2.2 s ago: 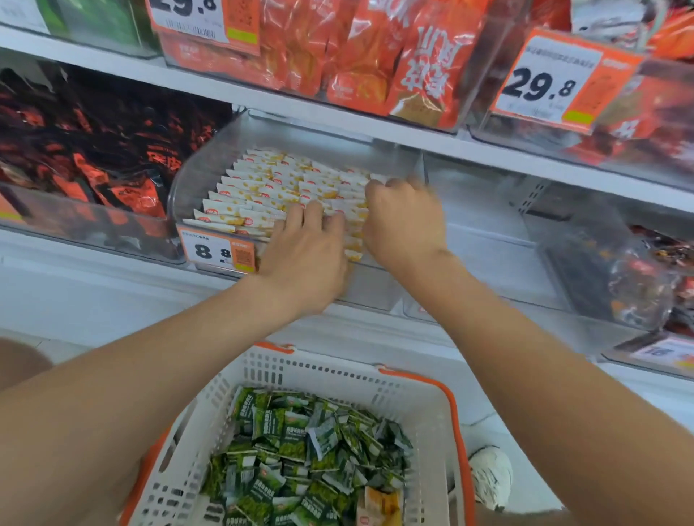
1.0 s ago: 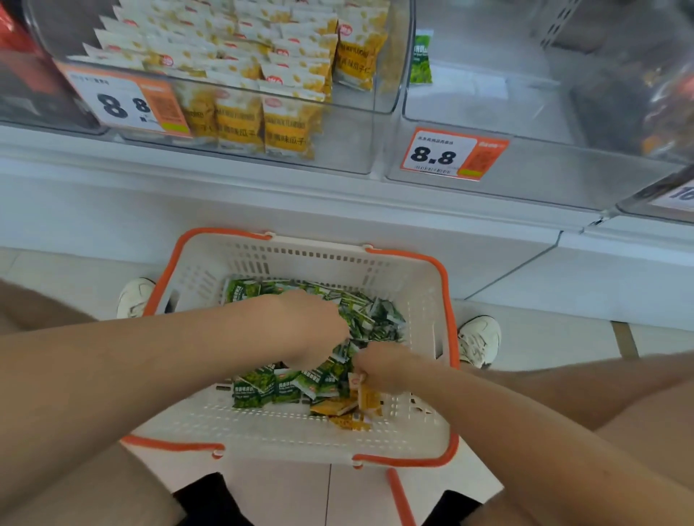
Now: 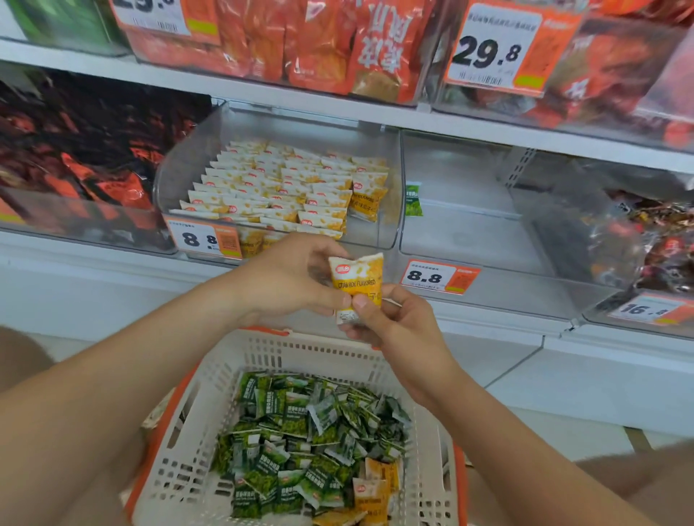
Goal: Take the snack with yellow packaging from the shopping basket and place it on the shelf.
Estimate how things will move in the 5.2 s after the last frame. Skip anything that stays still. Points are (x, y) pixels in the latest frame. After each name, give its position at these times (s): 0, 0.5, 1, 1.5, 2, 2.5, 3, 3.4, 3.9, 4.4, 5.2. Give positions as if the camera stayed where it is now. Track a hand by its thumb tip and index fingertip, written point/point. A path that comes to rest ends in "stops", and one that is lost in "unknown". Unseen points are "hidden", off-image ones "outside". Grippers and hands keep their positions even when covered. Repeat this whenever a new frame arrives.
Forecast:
yellow and white snack packet: (357, 287) (372, 256) (359, 212) (363, 211) (366, 210) (366, 210) (366, 210) (366, 210) (366, 210) hidden hidden
yellow and white snack packet: (371, 499) (371, 499) (371, 499) (371, 499) (371, 499) (371, 499) (356, 482) (364, 374) (381, 268) (370, 194) (364, 217)
left hand: (349, 304)/(352, 272) (350, 265)/(348, 239) (321, 223)/(293, 244) (321, 223)/(294, 240) (354, 318)/(339, 319) (340, 417)/(323, 422) (330, 423)/(321, 429) (352, 358)/(336, 343) (370, 285)/(376, 265) (329, 211)/(336, 198) (326, 219)/(322, 205)
right hand: (358, 299)/(356, 295) (363, 255)/(375, 240) (369, 193)/(360, 180) (371, 178)/(368, 170) (380, 290)/(373, 293) (383, 455)/(381, 460) (372, 480)/(362, 481) (364, 359)/(357, 344) (376, 254)/(381, 236) (383, 198)/(381, 181) (368, 188)/(357, 170)

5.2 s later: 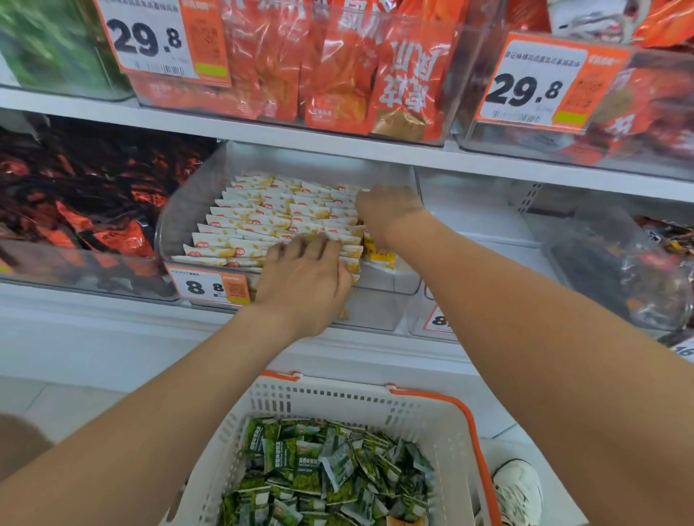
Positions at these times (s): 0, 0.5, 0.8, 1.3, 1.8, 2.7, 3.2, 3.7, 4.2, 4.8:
yellow and white snack packet: outside outside outside outside outside (421, 416) (405, 323) (397, 238) (373, 263) (377, 260)
left hand: (343, 263)/(335, 244) (338, 261)/(336, 246) (360, 327)/(346, 322) outside outside (441, 389)/(438, 379) (412, 364)/(403, 322) (376, 281)/(353, 252) (368, 277)/(345, 279) (372, 280)/(348, 263)
right hand: (383, 224)/(370, 205) (389, 235)/(377, 227) (389, 386)/(389, 383) outside (433, 525)/(412, 513) (429, 390)/(429, 377) (422, 310)/(418, 309) (427, 235)/(419, 225) (381, 241)/(370, 238) (403, 235)/(386, 222)

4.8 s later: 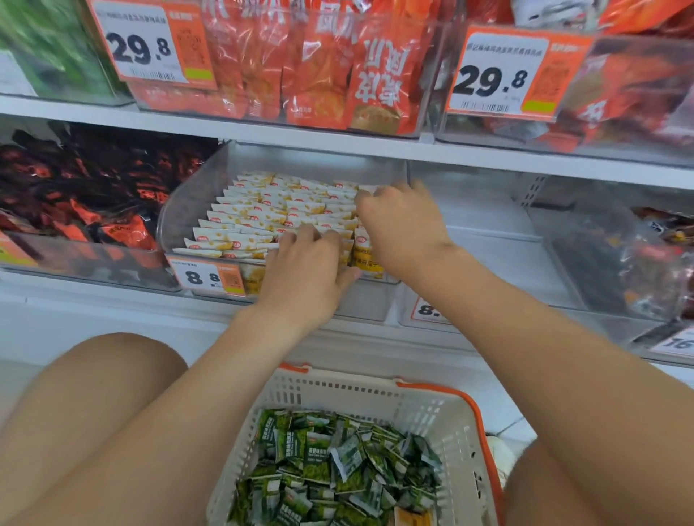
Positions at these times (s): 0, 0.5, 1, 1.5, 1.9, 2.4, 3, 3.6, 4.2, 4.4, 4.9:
yellow and white snack packet: outside outside outside outside (421, 446) (406, 303) (391, 247) (370, 259) stops
left hand: (358, 270)/(337, 254) (394, 425)/(390, 422) (400, 525)/outside (409, 504)/(416, 518) (420, 414)/(421, 421) (413, 334)/(398, 294) (359, 279)/(355, 258) (341, 271)/(334, 268) (367, 342)/(352, 341) (393, 448)/(376, 447) outside
right hand: (387, 227)/(371, 215) (439, 484)/(431, 461) (473, 506)/(458, 487) (453, 481)/(442, 470) (427, 445)/(441, 435) (408, 312)/(417, 306) (396, 248)/(401, 240) (382, 230)/(365, 225) (398, 311)/(402, 299) (436, 472)/(449, 474) (468, 524)/(468, 524)

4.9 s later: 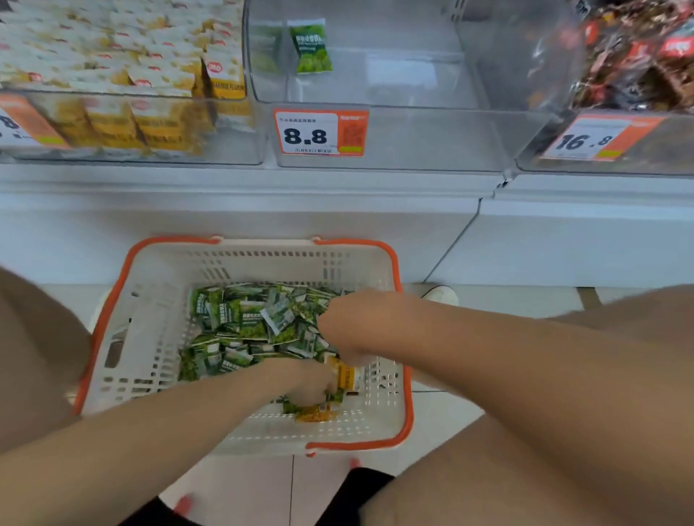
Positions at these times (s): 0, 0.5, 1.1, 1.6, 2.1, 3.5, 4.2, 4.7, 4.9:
yellow and white snack packet: (314, 413) (328, 389) (264, 237) (229, 62) (193, 28) (228, 105) stops
yellow and white snack packet: (346, 375) (346, 375) (346, 375) (346, 375) (346, 375) (346, 375) (346, 375) (349, 373) (347, 335)
left hand: (317, 393)/(319, 398) (333, 381)/(347, 391) (298, 197)/(298, 221) (222, 80)/(223, 83) (179, 46)/outside (247, 244)/(243, 230) (330, 375)/(341, 366) (340, 369)/(345, 361) (343, 331)/(352, 317)
right hand: (355, 340)/(352, 340) (347, 316)/(341, 316) (282, 214)/(289, 212) (243, 63)/(244, 56) outside (282, 232)/(286, 221) (369, 310)/(358, 306) (356, 301)/(343, 297) (353, 284)/(343, 279)

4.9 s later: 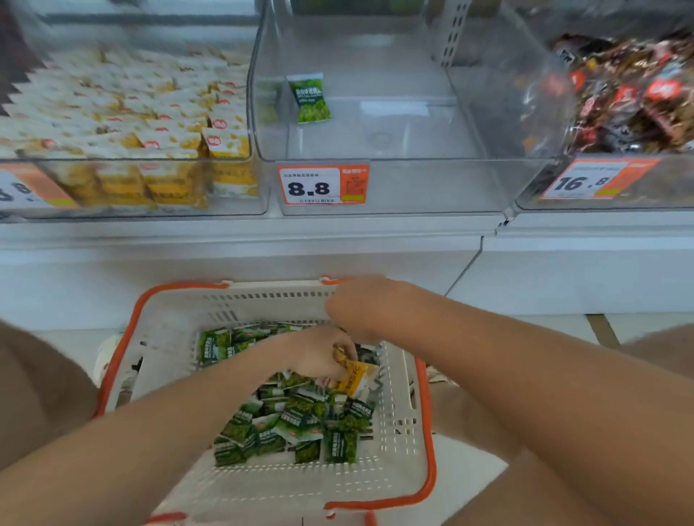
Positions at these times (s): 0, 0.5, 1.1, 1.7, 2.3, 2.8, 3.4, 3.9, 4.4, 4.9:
yellow and white snack packet: (354, 376) (271, 250) (202, 143) (217, 135) (223, 175) (244, 192) hidden hidden hidden (228, 176)
left hand: (350, 374)/(358, 358) (270, 255)/(271, 248) (195, 172)/(172, 128) (171, 160)/(171, 147) (161, 166)/(168, 136) (123, 129)/(116, 98) (107, 170)/(102, 159) (64, 160)/(84, 153) (129, 168)/(110, 167) (268, 270)/(257, 269)
right hand: (358, 328)/(348, 321) (293, 266)/(312, 261) (177, 89)/(192, 85) (207, 92)/(209, 93) (214, 139)/(200, 124) (133, 127)/(175, 98) (172, 175)/(176, 170) (205, 172)/(166, 142) (184, 171)/(179, 142) (285, 249)/(294, 240)

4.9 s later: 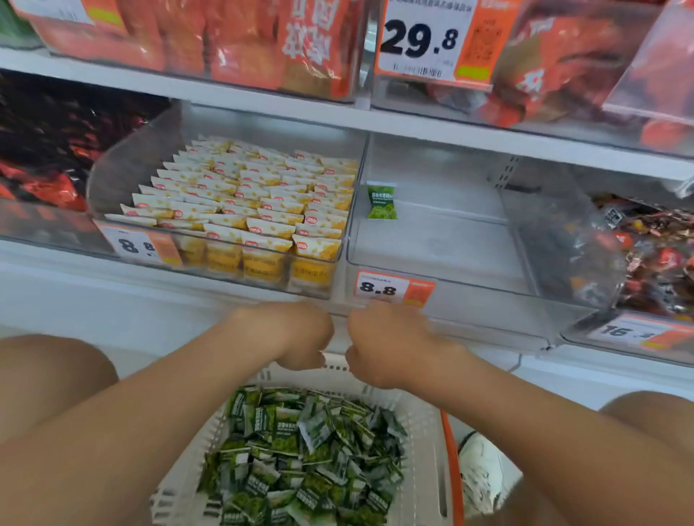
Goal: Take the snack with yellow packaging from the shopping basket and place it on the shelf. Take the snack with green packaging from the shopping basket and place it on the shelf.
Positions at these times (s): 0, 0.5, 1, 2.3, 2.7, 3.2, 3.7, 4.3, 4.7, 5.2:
green snack packet: (316, 428) hidden hidden (436, 232) (421, 247) (423, 262) (392, 233) (378, 220) (378, 216) (378, 213)
clear plastic bin with 8.8 price tag: (450, 233) (450, 233) (450, 233) (468, 243) (460, 245) (460, 260) (449, 266) stops
left hand: (326, 354)/(313, 347) (326, 438)/(318, 443) (322, 439)/(359, 420) (406, 282)/(402, 267) (339, 273)/(379, 260) (358, 292)/(383, 289) (427, 290)/(384, 283) (351, 241)/(344, 230) (350, 240)/(346, 230) (374, 226)/(347, 208)
right hand: (350, 342)/(357, 333) (414, 439)/(402, 434) (417, 429)/(408, 421) (445, 249)/(456, 242) (435, 265)/(432, 256) (438, 269)/(441, 268) (389, 246)/(406, 239) (370, 229)/(392, 221) (363, 223)/(395, 214) (386, 225)/(406, 226)

